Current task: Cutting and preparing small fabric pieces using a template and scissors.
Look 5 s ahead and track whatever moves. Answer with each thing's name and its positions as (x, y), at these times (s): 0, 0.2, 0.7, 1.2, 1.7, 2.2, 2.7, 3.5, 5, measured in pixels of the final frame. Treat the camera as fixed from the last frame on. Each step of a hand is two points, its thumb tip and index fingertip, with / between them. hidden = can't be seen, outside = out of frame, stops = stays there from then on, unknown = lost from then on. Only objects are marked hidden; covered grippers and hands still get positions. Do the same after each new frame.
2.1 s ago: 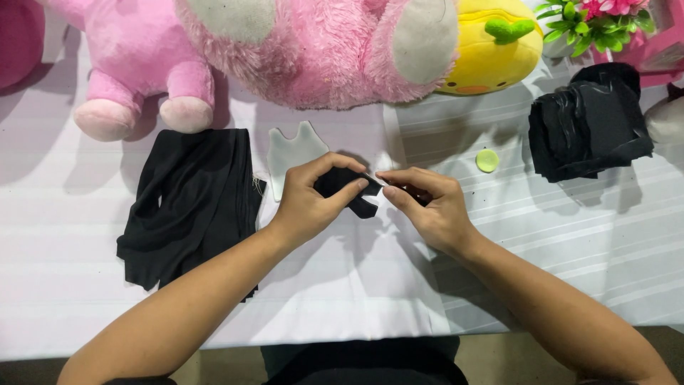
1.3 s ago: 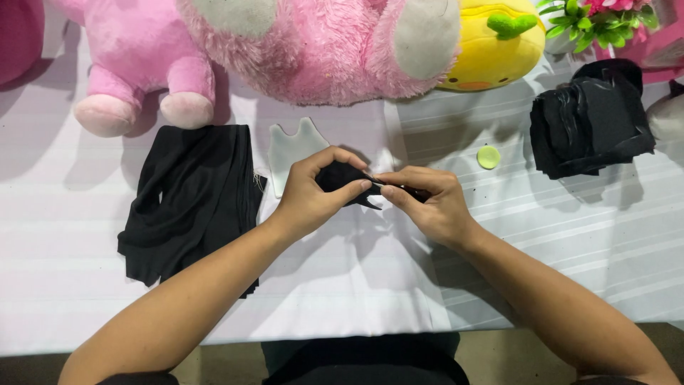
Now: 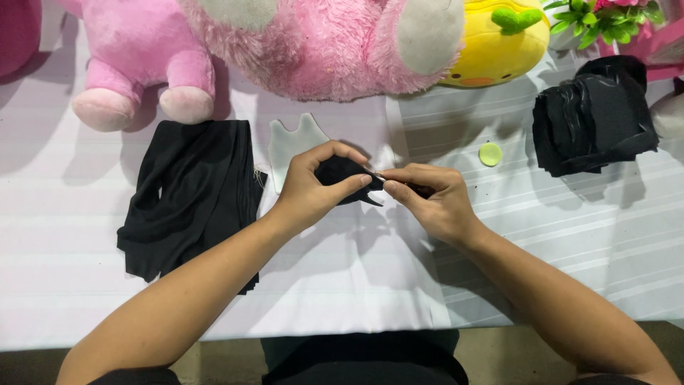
left hand: (368, 178)/(365, 158) (367, 177)/(365, 158) (370, 184)/(369, 163) (371, 183)/(368, 163) (371, 184)/(368, 166) (372, 184)/(368, 170) (373, 184)/(367, 170) (372, 186)/(366, 173) (371, 179)/(366, 163)
right hand: (388, 181)/(377, 174) (385, 181)/(376, 173) (384, 184)/(374, 174) (383, 182)/(373, 175) (385, 185)/(378, 175) (381, 183)/(374, 177) (380, 184)/(374, 179) (379, 185)/(373, 179) (392, 171)/(392, 160)

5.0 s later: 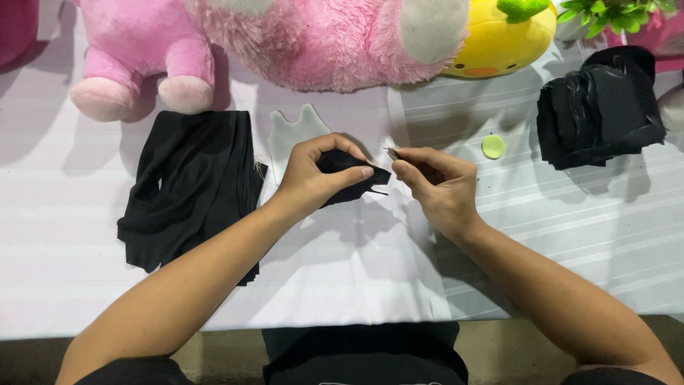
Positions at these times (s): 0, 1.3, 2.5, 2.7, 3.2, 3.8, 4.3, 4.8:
thread snips: (417, 168) (665, 116) (480, 189) (518, 204) outside outside outside (679, 124)
small black fabric cutout: (351, 174) (351, 182) (408, 190) (447, 190) (633, 177) (629, 98) stops
left hand: (372, 171)/(367, 155) (367, 169)/(363, 161) (408, 152)/(415, 146) (448, 155)/(454, 147) (614, 166)/(639, 155) (613, 96)/(622, 70) (599, 168)/(634, 152) (499, 212)/(504, 206)
right hand: (394, 162)/(393, 152) (636, 97)/(626, 89) (433, 207)/(444, 170) (470, 211)/(478, 195) (661, 152)/(664, 148) (655, 111)/(660, 119) (628, 195)/(625, 187) outside

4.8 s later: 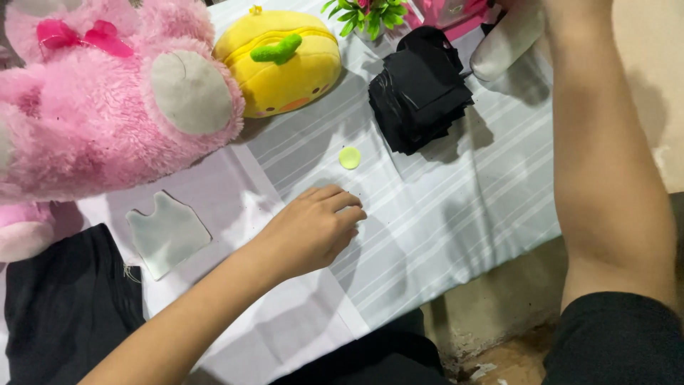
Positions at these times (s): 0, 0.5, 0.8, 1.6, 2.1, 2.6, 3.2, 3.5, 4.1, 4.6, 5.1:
thread snips: (476, 90) (474, 41) (547, 74) (445, 187) (468, 167) (492, 145) (563, 159) (528, 190) (357, 219) (271, 252) (165, 282)
black fabric offcut: (430, 37) (441, 44) (489, 103) (403, 202) (476, 20) hidden hidden hidden hidden hidden hidden
long black fabric strip: (62, 305) (62, 305) (62, 305) (62, 305) (62, 305) (62, 305) (62, 305) (62, 305) (62, 305) (50, 309) (69, 325)
left hand: (353, 229)/(356, 222) (338, 253)/(346, 241) (342, 243)/(350, 233) (414, 207)/(421, 191) (348, 243)/(352, 218) (336, 222)/(339, 217) (355, 294)/(361, 229) (346, 313)/(352, 290) (36, 368)/(26, 355) outside outside/(77, 376)
right hand: outside/(509, 2) (462, 49)/(469, 52) (500, 98)/(506, 106) (419, 193)/(426, 214) (474, 52)/(479, 64) (486, 144)/(473, 145) (564, 163)/(551, 151) (516, 192)/(508, 198) (358, 215)/(354, 204) (264, 256)/(266, 247) (151, 282)/(148, 292)

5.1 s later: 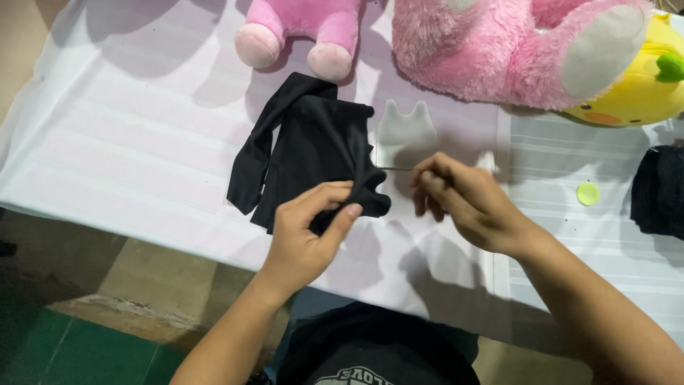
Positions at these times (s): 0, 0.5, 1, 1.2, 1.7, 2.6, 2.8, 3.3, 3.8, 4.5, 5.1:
thread snips: (440, 182) (363, 158) (307, 193) (360, 171) (541, 184) (622, 160) (548, 170) (535, 195) (547, 195) (551, 189) (542, 190)
long black fabric strip: (326, 155) (306, 153) (262, 34) (272, 47) (486, 205) (554, 183) (501, 203) (482, 211) (482, 212) (486, 209) (475, 195)
left hand: (356, 206)/(359, 202) (271, 112)/(268, 108) outside (247, 93)/(239, 56) (378, 200)/(386, 175) (471, 234)/(472, 212) (512, 183)/(505, 153) (494, 182)/(489, 179) (499, 197)/(487, 196) (495, 185)/(521, 187) (474, 160)/(513, 144)
right hand: (429, 174)/(414, 179) (350, 161)/(345, 146) (290, 197)/(278, 185) (346, 134)/(310, 162) (508, 180)/(505, 185) (585, 146)/(576, 161) (519, 161)/(514, 166) (513, 177)/(505, 170) (530, 172)/(516, 171) (537, 167)/(524, 163) (513, 176)/(519, 171)

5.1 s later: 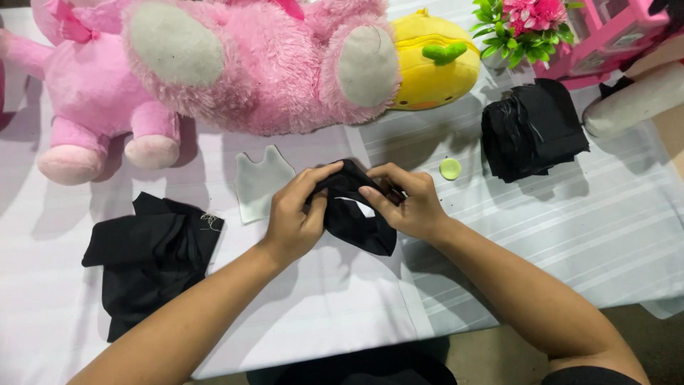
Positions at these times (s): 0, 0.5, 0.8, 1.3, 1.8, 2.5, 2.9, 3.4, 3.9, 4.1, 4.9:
thread snips: (392, 189) (413, 177) (407, 182) (395, 195) (425, 232) (474, 229) (515, 201) (507, 203) (525, 207) (527, 203) (555, 182)
long black fabric strip: (356, 209) (364, 206) (366, 210) (361, 221) (305, 223) (350, 246) (370, 191) (363, 207) (357, 220) (367, 223) (376, 200)
left hand: (320, 189)/(340, 164) (341, 192)/(352, 178) (341, 204)/(347, 192) (339, 205)/(346, 200) (180, 217)/(188, 220) (238, 224)/(244, 224) (218, 184)/(227, 184) (229, 196)/(237, 198) (217, 216)/(222, 226) (225, 221)/(225, 230) (238, 212)/(242, 219)
right hand: (364, 187)/(366, 181) (398, 161)/(384, 161) (389, 166)/(379, 167) (365, 192)/(380, 191) (416, 237)/(393, 221) (446, 246)/(438, 229) (476, 224)/(487, 212) (487, 213)/(479, 203) (505, 211)/(493, 208) (503, 207)/(490, 207) (518, 181)/(516, 180)

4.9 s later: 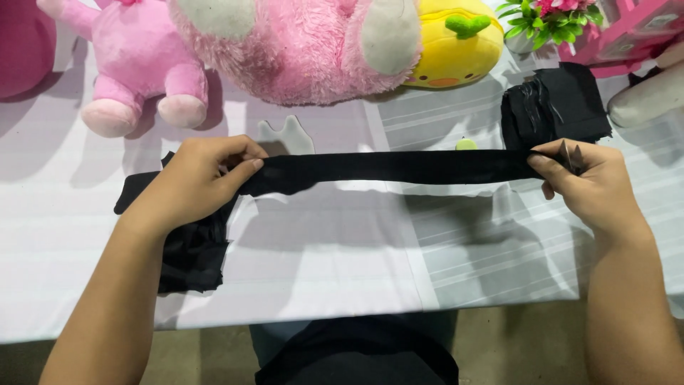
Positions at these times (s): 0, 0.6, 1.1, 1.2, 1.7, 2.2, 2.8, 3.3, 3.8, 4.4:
thread snips: (572, 160) (571, 164) (557, 208) (556, 212) (593, 218) (608, 245) (553, 228) (554, 239) (554, 236) (611, 226)
long black fabric strip: (390, 167) (394, 164) (391, 207) (391, 209) (403, 221) (404, 224) (407, 228) (407, 234) (421, 228) (416, 208)
left hand: (259, 164)/(262, 172) (268, 158)/(271, 158) (289, 234)/(289, 232) (289, 240)/(289, 239) (297, 197)/(294, 193) (299, 246)/(309, 205) (419, 211)/(431, 197) (501, 212)/(510, 204) (549, 182)/(567, 162) (504, 272)/(525, 247)
right hand: (534, 160)/(532, 159) (533, 160)/(532, 157) (539, 207)/(518, 203) (533, 209)/(517, 210) (572, 207)/(559, 186) (583, 235)/(562, 222) (529, 224)/(533, 223) (531, 230)/(540, 213) (536, 224)/(538, 222) (588, 208)/(565, 196)

